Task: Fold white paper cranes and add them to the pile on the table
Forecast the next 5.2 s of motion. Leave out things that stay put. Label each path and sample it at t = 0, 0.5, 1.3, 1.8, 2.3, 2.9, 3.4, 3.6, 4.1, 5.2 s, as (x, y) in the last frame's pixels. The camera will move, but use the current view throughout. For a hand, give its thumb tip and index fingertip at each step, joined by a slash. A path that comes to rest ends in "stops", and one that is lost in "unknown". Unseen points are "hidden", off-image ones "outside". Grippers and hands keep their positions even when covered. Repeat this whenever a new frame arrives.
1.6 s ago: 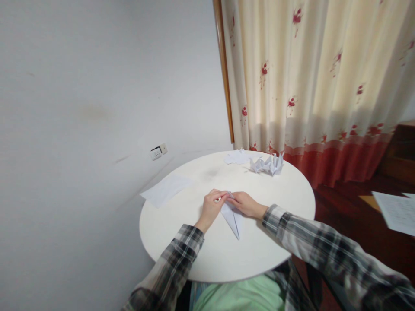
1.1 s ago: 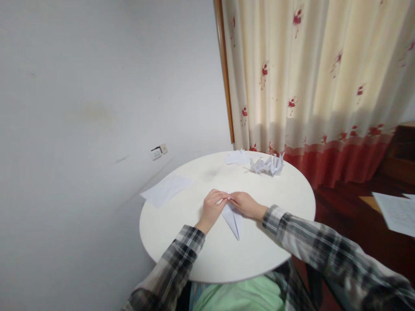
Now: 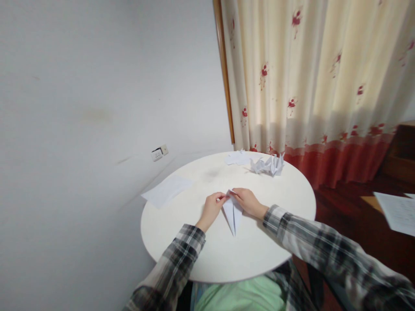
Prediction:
partly folded white paper crane: (232, 211) (229, 207) (230, 200) (230, 206) (229, 203) (231, 203) (232, 205) (232, 206) (232, 205) (233, 200)
left hand: (227, 198)/(229, 199) (225, 198)/(225, 200) (224, 203)/(225, 197) (224, 203)/(229, 201) (231, 205)/(232, 195) (231, 208)/(234, 199) (234, 210)/(236, 201) (234, 210)/(236, 201) (234, 210)/(236, 198) (234, 211)/(240, 210)
right hand: (231, 194)/(230, 198) (231, 193)/(233, 197) (238, 196)/(233, 185) (238, 198)/(232, 196) (234, 198)/(228, 198) (237, 198)/(235, 199) (239, 199)/(232, 196) stops

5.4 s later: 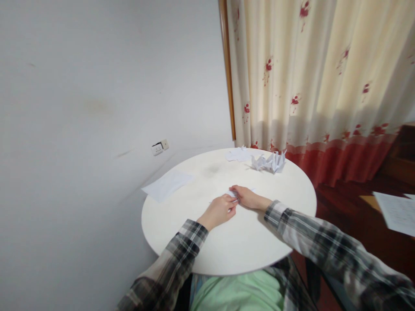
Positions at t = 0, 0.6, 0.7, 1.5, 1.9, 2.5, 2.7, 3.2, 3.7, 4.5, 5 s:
partly folded white paper crane: (233, 196) (232, 199) (233, 200) (233, 197) (234, 196) (232, 199) (234, 201) (234, 197) (232, 191) (231, 184) (235, 187)
left hand: (235, 207)/(241, 206) (235, 204)/(234, 192) (237, 205)/(234, 192) (236, 206)/(231, 192) (232, 204)/(228, 191) (228, 196)/(230, 196) (232, 200)/(234, 198) (228, 192)/(231, 191) (223, 197)/(227, 187) (228, 193)/(228, 188) (226, 193)/(224, 187)

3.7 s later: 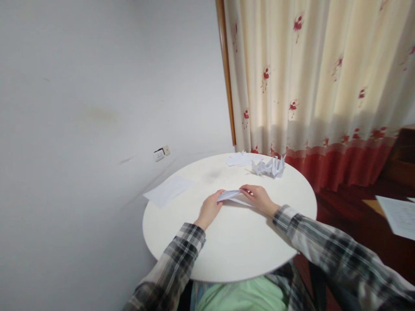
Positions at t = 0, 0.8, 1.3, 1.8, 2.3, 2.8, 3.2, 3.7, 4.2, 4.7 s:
partly folded white paper crane: (232, 195) (231, 188) (234, 192) (237, 185) (238, 185) (236, 190) (235, 193) (234, 195) (235, 192) (229, 182)
left hand: (223, 202)/(227, 191) (228, 198)/(228, 192) (226, 197)/(224, 191) (219, 192)/(215, 182) (222, 195)/(218, 186) (227, 197)/(227, 192) (227, 204)/(232, 198) (228, 203)/(231, 202) (226, 200)/(232, 197) (225, 182)/(226, 183)
right hand: (242, 191)/(239, 191) (240, 199)/(240, 195) (241, 194)/(241, 194) (247, 187)/(246, 187) (249, 187)/(246, 187) (246, 189)/(244, 189) (247, 188)/(242, 187) (242, 189)/(242, 191) (242, 191)/(238, 187) (237, 180)/(235, 180)

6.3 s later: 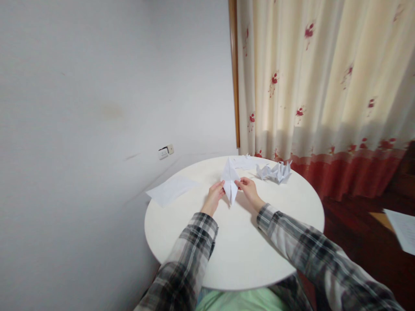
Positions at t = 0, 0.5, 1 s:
left hand: (225, 183)/(227, 182) (227, 182)/(228, 179) (236, 189)/(229, 174)
right hand: (236, 182)/(237, 184) (229, 185)/(228, 176) (230, 182)/(228, 177)

